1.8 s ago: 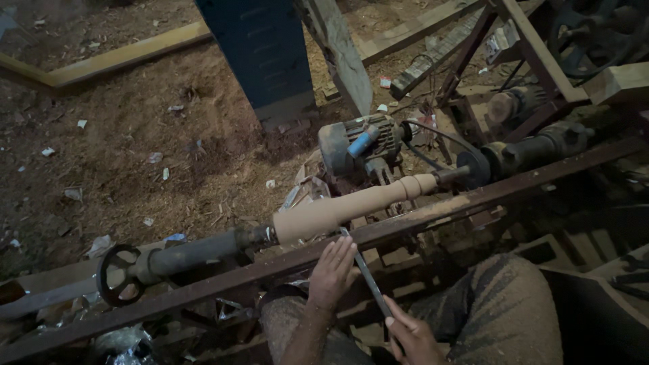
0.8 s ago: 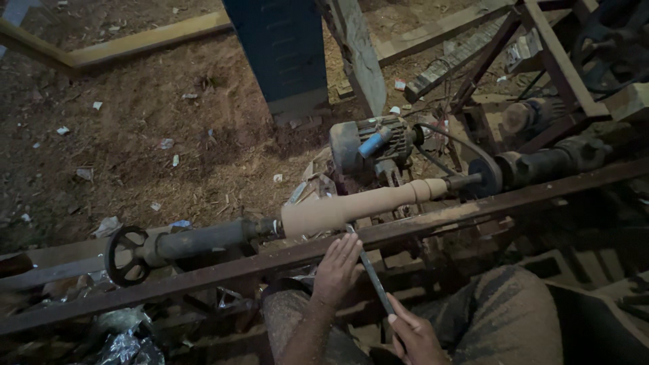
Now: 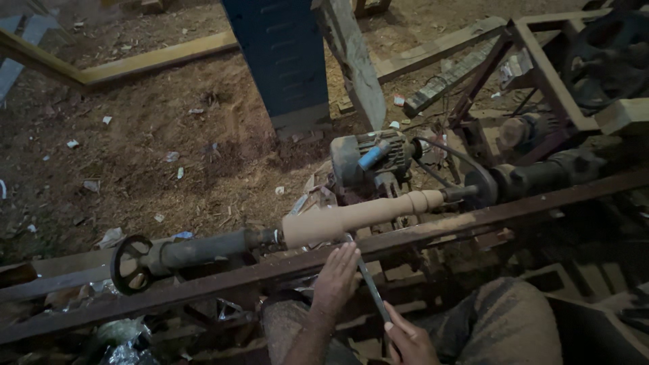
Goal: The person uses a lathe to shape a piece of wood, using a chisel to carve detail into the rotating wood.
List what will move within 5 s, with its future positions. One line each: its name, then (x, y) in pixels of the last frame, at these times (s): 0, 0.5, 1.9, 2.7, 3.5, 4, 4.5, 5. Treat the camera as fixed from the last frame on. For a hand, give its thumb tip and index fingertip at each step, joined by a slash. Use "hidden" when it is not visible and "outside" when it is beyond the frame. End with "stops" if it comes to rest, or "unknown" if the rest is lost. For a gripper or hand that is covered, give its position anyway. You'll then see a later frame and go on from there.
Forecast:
right hand: (390, 322)/(387, 307) (393, 323)/(388, 308) (396, 318)/(390, 304) (396, 315)/(391, 300) (402, 313)/(395, 294) (402, 309)/(397, 294) stops

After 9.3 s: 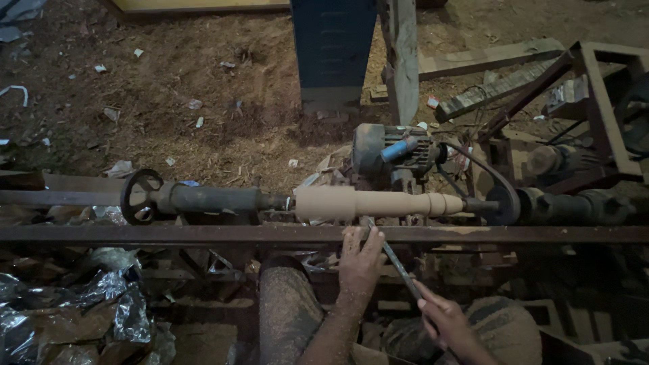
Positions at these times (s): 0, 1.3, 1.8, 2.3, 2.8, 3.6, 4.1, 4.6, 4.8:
long metal chisel: (404, 274) (398, 275) (400, 274) (400, 274) (398, 273) (402, 273) (412, 273) (459, 261) (475, 258)
left hand: (382, 258)/(381, 235) (375, 255)/(374, 233) (380, 256)/(377, 233) (379, 256)/(376, 233) (378, 256)/(375, 232) (381, 256)/(379, 233) (390, 254)/(388, 231) (423, 255)/(419, 239) (418, 226)/(397, 201)
right hand: (422, 301)/(414, 284) (416, 300)/(409, 284) (417, 297)/(411, 283) (417, 296)/(412, 282) (419, 298)/(410, 282) (422, 298)/(413, 283) (431, 298)/(422, 282) (467, 312)/(465, 285) (482, 303)/(483, 282)

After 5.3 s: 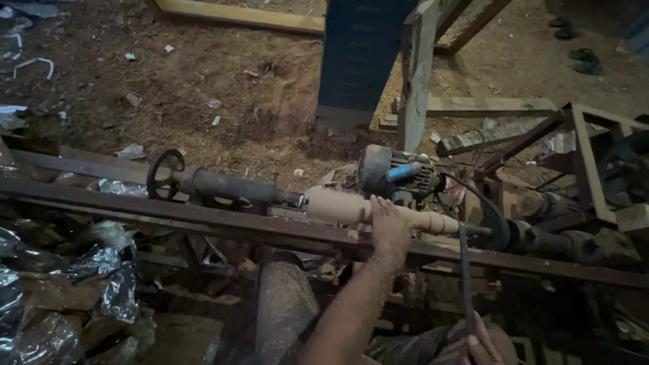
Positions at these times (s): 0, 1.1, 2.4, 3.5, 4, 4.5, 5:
long metal chisel: (467, 286) (458, 313) (429, 315) (412, 311) (396, 297) (386, 292) (385, 291)
left hand: (404, 224)/(391, 203) (396, 333)/(388, 328) (408, 307)/(399, 305) (403, 301)/(413, 268) (386, 294)/(400, 264) (380, 285)/(390, 254) (377, 283)/(386, 252)
right hand: (468, 332)/(468, 307) (454, 353)/(458, 341) (428, 358)/(434, 346) (416, 345)/(418, 338) (404, 333)/(404, 320) (391, 328)/(391, 315) (391, 325)/(387, 313)

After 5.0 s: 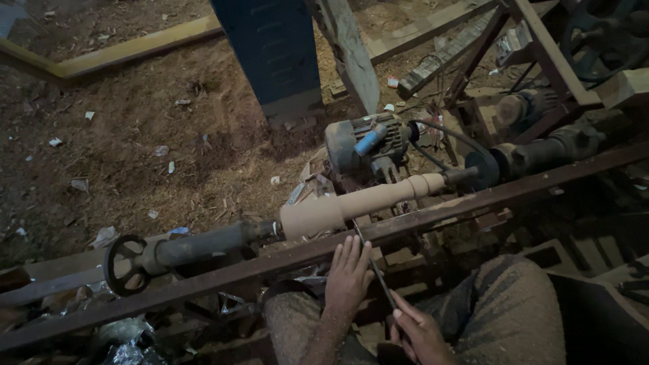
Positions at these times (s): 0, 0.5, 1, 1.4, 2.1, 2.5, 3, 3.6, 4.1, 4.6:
right hand: (399, 309)/(394, 295) (396, 311)/(392, 294) (401, 312)/(399, 296) (397, 315)/(394, 297) (391, 318)/(388, 301) stops

